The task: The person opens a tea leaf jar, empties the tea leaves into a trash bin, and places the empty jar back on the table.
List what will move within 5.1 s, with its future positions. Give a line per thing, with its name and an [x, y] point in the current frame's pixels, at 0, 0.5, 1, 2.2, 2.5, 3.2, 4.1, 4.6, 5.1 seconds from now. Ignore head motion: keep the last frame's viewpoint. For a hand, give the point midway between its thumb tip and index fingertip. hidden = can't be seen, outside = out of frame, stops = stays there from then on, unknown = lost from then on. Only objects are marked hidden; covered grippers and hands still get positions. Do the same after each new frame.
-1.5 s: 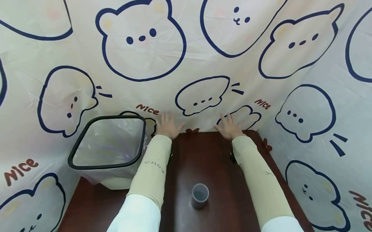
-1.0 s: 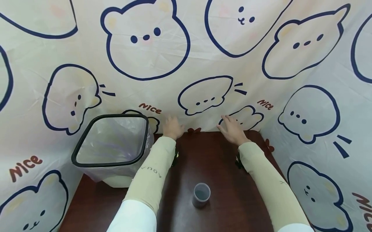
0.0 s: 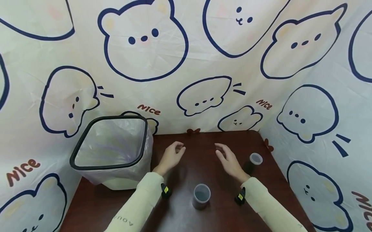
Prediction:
clear plastic jar with tea leaves: [201, 199] [201, 199] [201, 199] [200, 198] [199, 196] [193, 191] stops
translucent round jar lid: [202, 193] [202, 193] [202, 193] [202, 193] [203, 189] [201, 183] stops
left hand: [181, 146] [175, 163] [170, 184] [165, 195] [166, 193] [181, 189] [185, 191] stops
right hand: [212, 147] [212, 163] [206, 178] [195, 192] [196, 189] [194, 182] [189, 183] [190, 181] [191, 181]

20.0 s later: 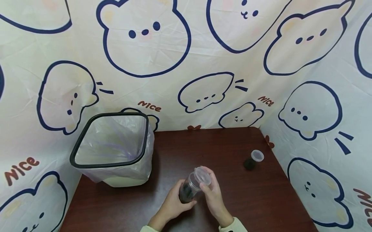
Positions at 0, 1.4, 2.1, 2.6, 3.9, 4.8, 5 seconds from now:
clear plastic jar with tea leaves: [191, 188] [184, 190] [182, 189] [182, 190] [180, 188] [171, 185] [165, 184]
translucent round jar lid: [203, 176] [219, 175] [223, 175] [222, 180] [220, 188] stops
left hand: [190, 192] [182, 194] [181, 194] [180, 194] [179, 191] [171, 190] [164, 188]
right hand: [196, 175] [213, 173] [218, 175] [217, 180] [215, 188] [213, 176] [211, 173]

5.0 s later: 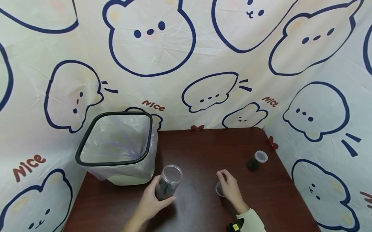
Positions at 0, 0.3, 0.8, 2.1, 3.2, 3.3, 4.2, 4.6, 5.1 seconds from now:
clear plastic jar with tea leaves: [169, 183] [157, 180] [138, 178] [95, 179] [74, 163] [73, 160] [80, 139] [86, 136] [92, 137]
left hand: [168, 187] [157, 183] [139, 182] [94, 182] [75, 167] [74, 164] [75, 141] [80, 139] [84, 138]
right hand: [214, 173] [210, 170] [198, 161] [155, 150] [143, 158] stops

